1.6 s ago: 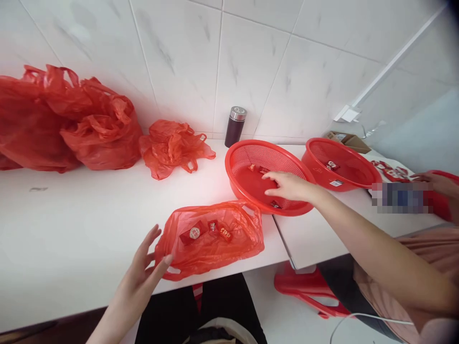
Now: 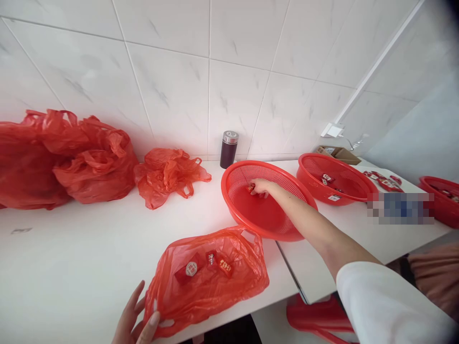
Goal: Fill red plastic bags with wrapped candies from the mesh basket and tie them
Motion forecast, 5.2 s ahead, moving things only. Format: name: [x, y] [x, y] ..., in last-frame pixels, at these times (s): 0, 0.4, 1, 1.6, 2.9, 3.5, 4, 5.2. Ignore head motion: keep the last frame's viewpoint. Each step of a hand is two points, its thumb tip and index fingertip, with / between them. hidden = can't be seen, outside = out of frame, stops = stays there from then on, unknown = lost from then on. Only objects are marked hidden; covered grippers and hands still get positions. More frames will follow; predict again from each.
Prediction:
red plastic bag: hidden [208, 278] [204, 293] [207, 288] outside outside [180, 300] [166, 266]
handful of wrapped candies: [255, 189] [256, 190] [209, 280] [212, 285] hidden hidden hidden hidden
right hand: [249, 196]/[248, 189] [256, 195]/[252, 192] [220, 280]/[191, 266] [260, 270]/[265, 243] [145, 233]/[139, 216] [168, 318]/[151, 314] [169, 248]/[155, 240] [179, 239]/[177, 237]

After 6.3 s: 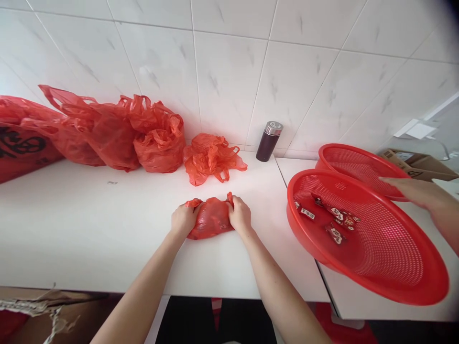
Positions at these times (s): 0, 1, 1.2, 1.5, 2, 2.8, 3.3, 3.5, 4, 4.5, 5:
red plastic bag: [212, 219] [213, 223] [216, 223] [218, 221] [217, 218] [218, 226] [213, 242] [216, 245] [62, 231] [9, 240] [9, 240]
red plastic bag: hidden hidden hidden hidden hidden hidden hidden hidden [224, 160] [219, 147] [266, 223]
left hand: [199, 204]/[202, 206] [207, 208]/[206, 211] [205, 207]/[207, 212] [203, 206]/[200, 221] [205, 202]/[206, 202] [185, 209]/[193, 211] [185, 221]/[174, 203] [213, 216]/[210, 216] [93, 194]/[85, 195] [162, 183]/[159, 174] [224, 209]/[227, 207]
right hand: [229, 203]/[227, 203] [223, 209]/[226, 209] [230, 209]/[229, 206] [231, 207]/[231, 207] [222, 204]/[227, 206] [263, 180]/[258, 199] [249, 182]/[246, 194] [252, 183]/[247, 190] [221, 188]/[220, 184] [221, 152]/[220, 140] [238, 205]/[234, 189]

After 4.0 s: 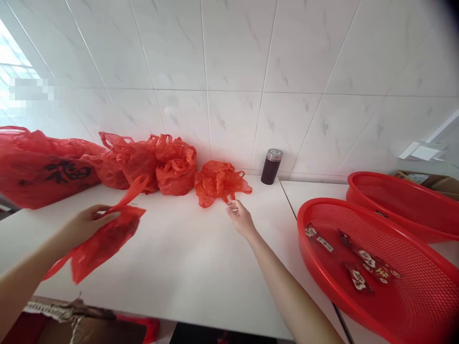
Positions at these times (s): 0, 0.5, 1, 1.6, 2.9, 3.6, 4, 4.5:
red plastic bag: [104, 239] [74, 242] stops
red plastic bag: [229, 183] [224, 174] [264, 241] [248, 277] [235, 261] [231, 274] [237, 286] [232, 287]
red mesh basket: [379, 272] [379, 272] [379, 272] [379, 272] [379, 272] [383, 270] [345, 247] [338, 243]
handful of wrapped candies: [322, 240] [322, 240] [322, 240] [322, 240] [322, 240] [322, 240] [322, 240] [306, 219]
left hand: [123, 211]/[116, 212] [176, 203]/[174, 195] [228, 228]/[231, 227] [214, 237]/[221, 240] [203, 259]/[209, 241] [202, 257]/[205, 253] [210, 262]/[209, 262] [197, 267]/[192, 255]
right hand: [227, 209]/[226, 205] [225, 178]/[225, 167] [238, 223]/[236, 209] [242, 248]/[239, 241] [247, 262]/[239, 252] [321, 305]/[309, 265] [287, 233]/[288, 222] [298, 207]/[301, 201]

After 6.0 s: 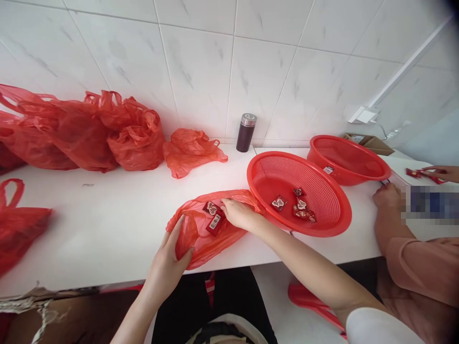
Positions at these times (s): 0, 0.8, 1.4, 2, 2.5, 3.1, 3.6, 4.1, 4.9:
red plastic bag: [209, 227] [208, 224] [206, 230] [204, 225] [204, 226] [200, 229] [202, 227] [194, 233] [182, 206]
red wrapped candy: [278, 204] [279, 202] [194, 230] [194, 230] [194, 230] hidden hidden hidden hidden
handful of wrapped candies: [303, 211] [303, 211] [303, 211] [302, 207] [247, 191] [187, 240] [187, 240] [187, 240] hidden
small dark wrapped candy: [298, 192] [298, 192] [298, 192] [298, 192] [298, 192] [298, 192] [292, 193] [201, 237] hidden
left hand: [189, 244]/[182, 216] [183, 234]/[172, 211] [173, 227]/[169, 224] [165, 224]/[164, 219] [165, 227]/[159, 217] [162, 235]/[157, 221] [160, 240]/[155, 224] [157, 241]/[151, 224] [86, 121]/[105, 100]
right hand: [222, 208]/[221, 204] [283, 208]/[272, 195] [214, 209]/[209, 194] [297, 216]/[290, 202] [246, 195]/[229, 184] [242, 194]/[230, 189] [293, 199]/[289, 198] [230, 211]/[219, 208] [238, 140]/[236, 130]

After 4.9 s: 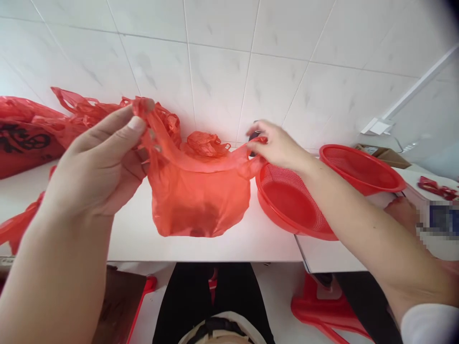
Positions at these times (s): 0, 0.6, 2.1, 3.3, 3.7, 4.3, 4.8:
red plastic bag: [201, 191] [211, 215] [202, 214] [208, 234] [186, 223] [194, 212] [196, 206]
left hand: [147, 117]/[156, 102] [166, 217]/[166, 195] [217, 177]/[213, 187] [197, 199]/[211, 191] [156, 216]/[163, 220] [176, 200]/[180, 204] [177, 196]/[181, 198]
right hand: [251, 140]/[250, 132] [257, 189]/[245, 179] [185, 156]/[179, 141] [208, 199]/[207, 202] [228, 182]/[234, 192] [205, 200]/[209, 199] [211, 194]/[211, 193]

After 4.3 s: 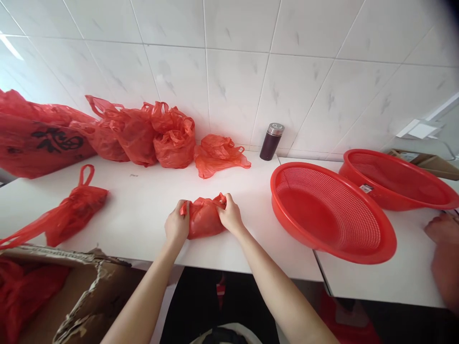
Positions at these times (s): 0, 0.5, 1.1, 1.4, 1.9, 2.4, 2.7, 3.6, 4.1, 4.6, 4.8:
red plastic bag: [205, 217] [207, 210] [208, 209] [210, 211] [211, 211] [211, 211] [210, 214] [214, 212] [144, 198] [99, 209] [98, 212]
left hand: [187, 205]/[191, 208] [188, 200]/[192, 202] [194, 194]/[194, 195] [205, 199]/[202, 199] [205, 199]/[201, 201] [205, 200]/[201, 201] [198, 197]/[201, 203] [205, 201]/[204, 195] [142, 181]/[134, 188] [100, 190]/[96, 192] [87, 195]/[84, 196]
right hand: [216, 205]/[220, 205] [222, 199]/[222, 198] [216, 195]/[222, 190] [214, 199]/[218, 196] [217, 198]/[219, 196] [217, 199]/[220, 197] [217, 197]/[227, 198] [234, 185]/[237, 191] [236, 186]/[237, 186] stops

